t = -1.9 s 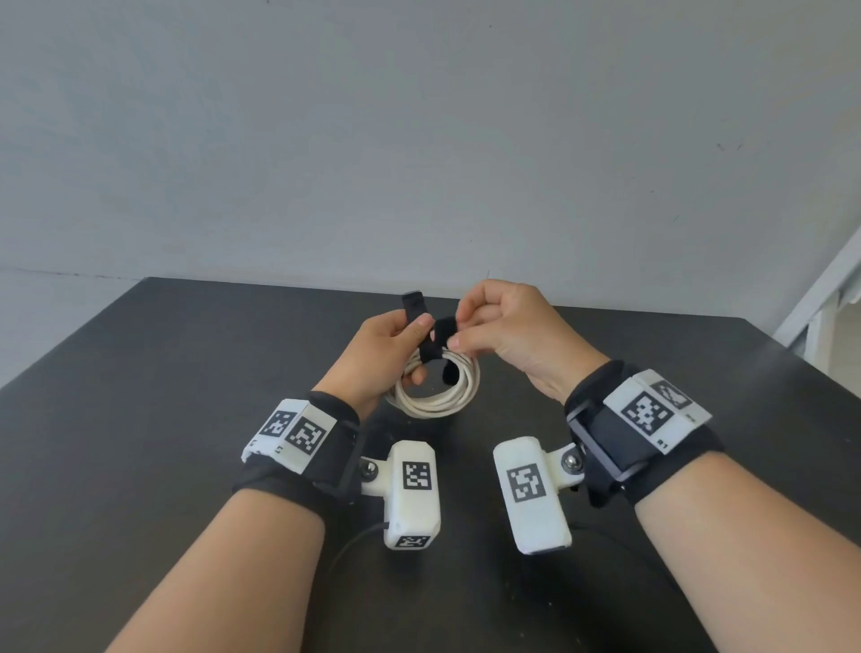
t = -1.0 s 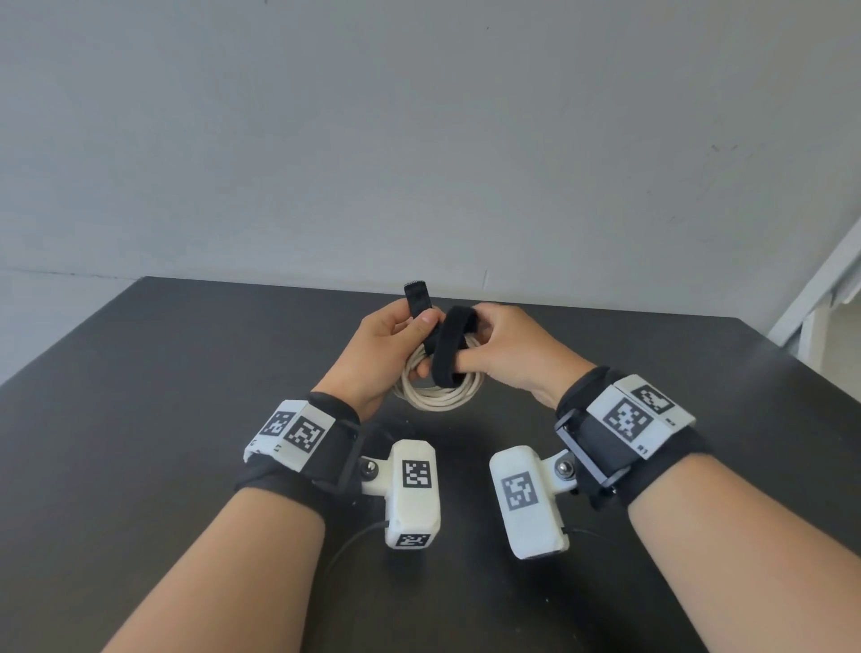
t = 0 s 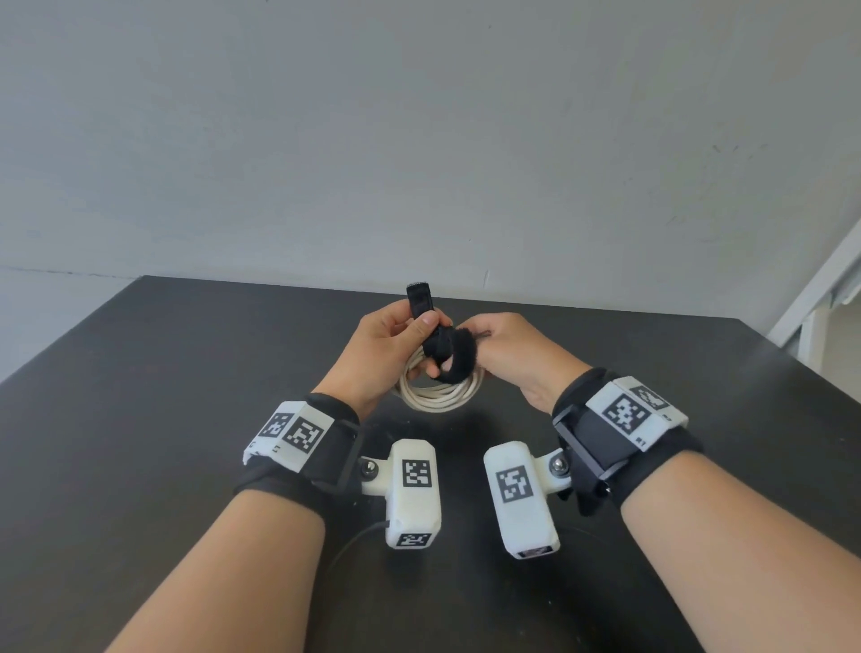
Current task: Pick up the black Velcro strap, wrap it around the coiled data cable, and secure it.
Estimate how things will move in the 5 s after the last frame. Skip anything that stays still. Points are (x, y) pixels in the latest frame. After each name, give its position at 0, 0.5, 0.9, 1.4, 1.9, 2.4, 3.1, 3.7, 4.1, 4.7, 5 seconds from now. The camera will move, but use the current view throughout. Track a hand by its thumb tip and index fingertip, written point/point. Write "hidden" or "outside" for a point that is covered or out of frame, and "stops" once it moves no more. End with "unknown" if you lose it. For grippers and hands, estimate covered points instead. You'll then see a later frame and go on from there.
coiled white data cable: (441, 377) (446, 378) (444, 398) (434, 384) (427, 375) (443, 378) (442, 370) (444, 393) (452, 409) (438, 385) (437, 382)
black Velcro strap: (444, 342) (444, 343) (453, 352) (437, 336) (430, 340) (446, 337) (441, 334) (447, 351) (466, 364) (442, 344) (443, 345)
left hand: (433, 314)/(447, 325) (442, 317)/(451, 330) (453, 331)/(450, 339) (433, 322)/(441, 331) (419, 311)/(431, 324) (443, 314)/(459, 322) (429, 312)/(448, 313) (448, 331)/(453, 347) (464, 348)/(472, 358) (435, 325)/(452, 328) (436, 326)/(452, 324)
right hand: (440, 359)/(441, 348) (448, 320)/(448, 335) (471, 325)/(486, 314) (454, 318)/(471, 302) (427, 349)/(441, 325) (440, 368)/(440, 351) (458, 318)/(443, 341) (462, 335)/(473, 329) (493, 296)/(513, 285) (457, 317)/(458, 313) (451, 327)/(468, 327)

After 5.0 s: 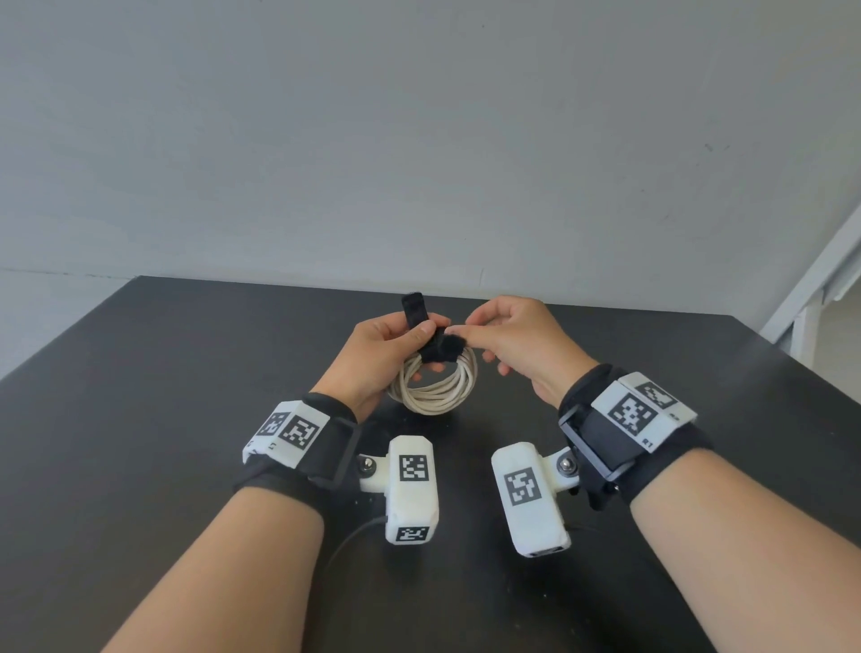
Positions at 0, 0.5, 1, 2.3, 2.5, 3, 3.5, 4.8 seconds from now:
coiled white data cable: (433, 380) (433, 382) (429, 381) (439, 372) (447, 377) (444, 385) (447, 391) (437, 398)
black Velcro strap: (439, 343) (444, 343) (438, 348) (439, 340) (452, 342) (451, 351) (457, 359) (450, 368)
left hand: (431, 324)/(447, 322) (436, 324)/(439, 324) (421, 315)/(422, 333) (444, 367)/(437, 330) (454, 371)/(449, 332) (454, 388)/(453, 343) (456, 391)/(462, 342) (445, 400)/(459, 355)
right hand: (446, 325)/(464, 325) (443, 371)/(450, 329) (439, 370)/(446, 342) (457, 353)/(441, 362) (457, 357)/(443, 368) (456, 381)/(445, 365) (464, 385)/(449, 357) (464, 384)/(457, 362)

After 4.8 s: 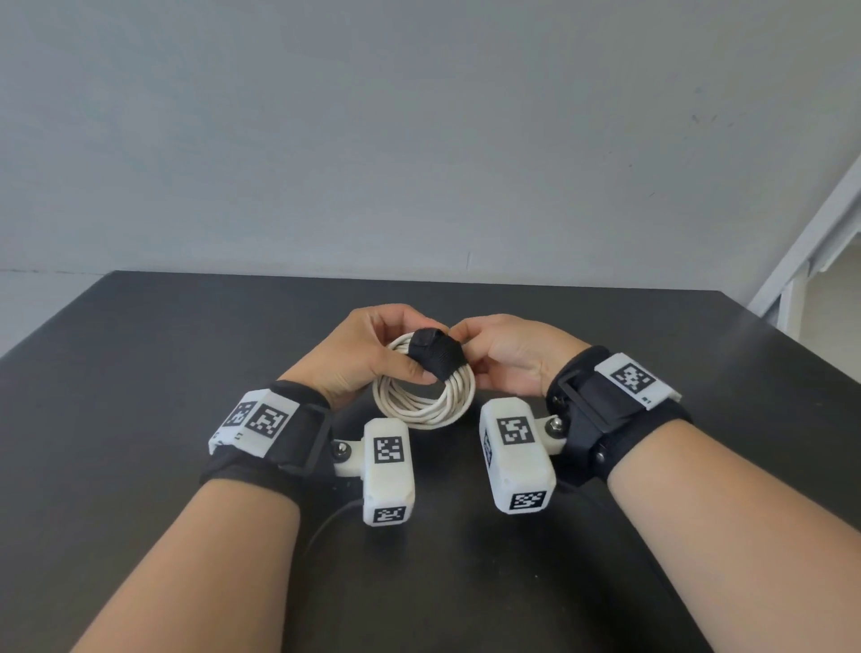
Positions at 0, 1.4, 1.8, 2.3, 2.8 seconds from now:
coiled white data cable: (424, 384) (430, 371) (424, 352) (453, 322) (442, 327)
black Velcro strap: (436, 353) (444, 334) (431, 321) (454, 300) (444, 307)
left hand: (431, 386)/(444, 340) (438, 335)/(433, 316) (419, 315)/(418, 314) (431, 304)/(430, 304) (423, 311)/(419, 309)
right hand: (452, 369)/(443, 347) (445, 309)/(465, 302) (434, 329)/(436, 347) (471, 297)/(474, 304) (460, 305)/(465, 313)

